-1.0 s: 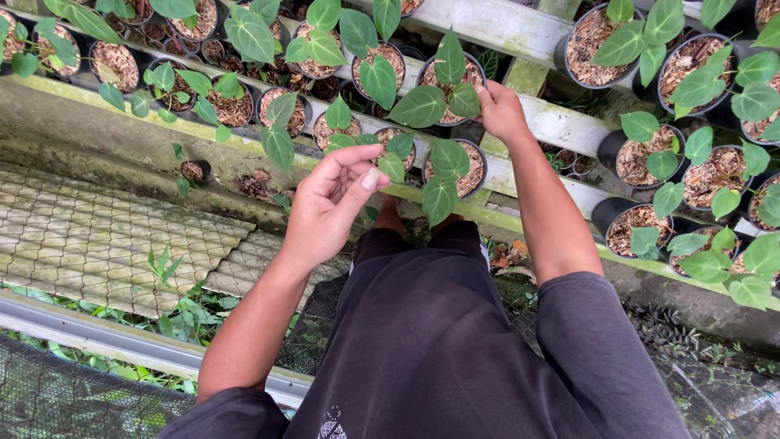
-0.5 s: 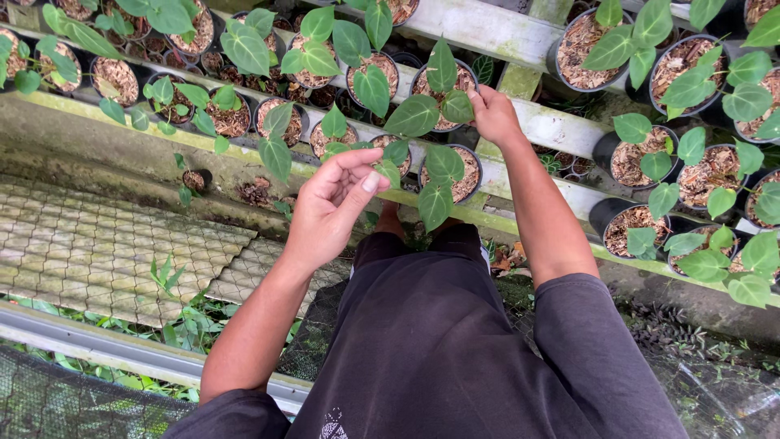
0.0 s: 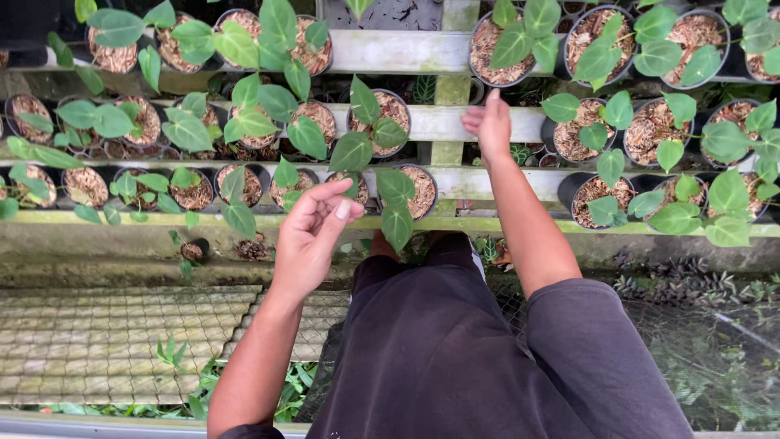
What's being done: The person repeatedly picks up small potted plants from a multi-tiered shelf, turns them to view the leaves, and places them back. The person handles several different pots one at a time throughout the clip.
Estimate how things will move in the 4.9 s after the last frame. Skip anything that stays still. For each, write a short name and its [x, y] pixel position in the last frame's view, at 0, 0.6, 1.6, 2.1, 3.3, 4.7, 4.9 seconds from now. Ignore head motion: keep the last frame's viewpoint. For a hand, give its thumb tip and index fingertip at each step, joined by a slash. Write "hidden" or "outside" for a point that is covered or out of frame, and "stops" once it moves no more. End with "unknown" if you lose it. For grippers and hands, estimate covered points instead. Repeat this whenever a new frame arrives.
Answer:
small black pot with green-leaved plant: [502, 50] [500, 63] [548, 290] [514, 244] [383, 49] stops
left hand: [344, 209]/[348, 184] [375, 209]/[380, 186] [491, 357]/[484, 261] [414, 302]/[391, 230] [328, 205]/[324, 171] [338, 214]/[336, 184] [347, 214]/[345, 182]
right hand: [493, 90]/[482, 96] [522, 80]/[512, 84] [591, 304]/[580, 294] [567, 240]/[549, 233] [414, 29]/[417, 39] [417, 49]/[411, 53] [414, 53]/[413, 53]

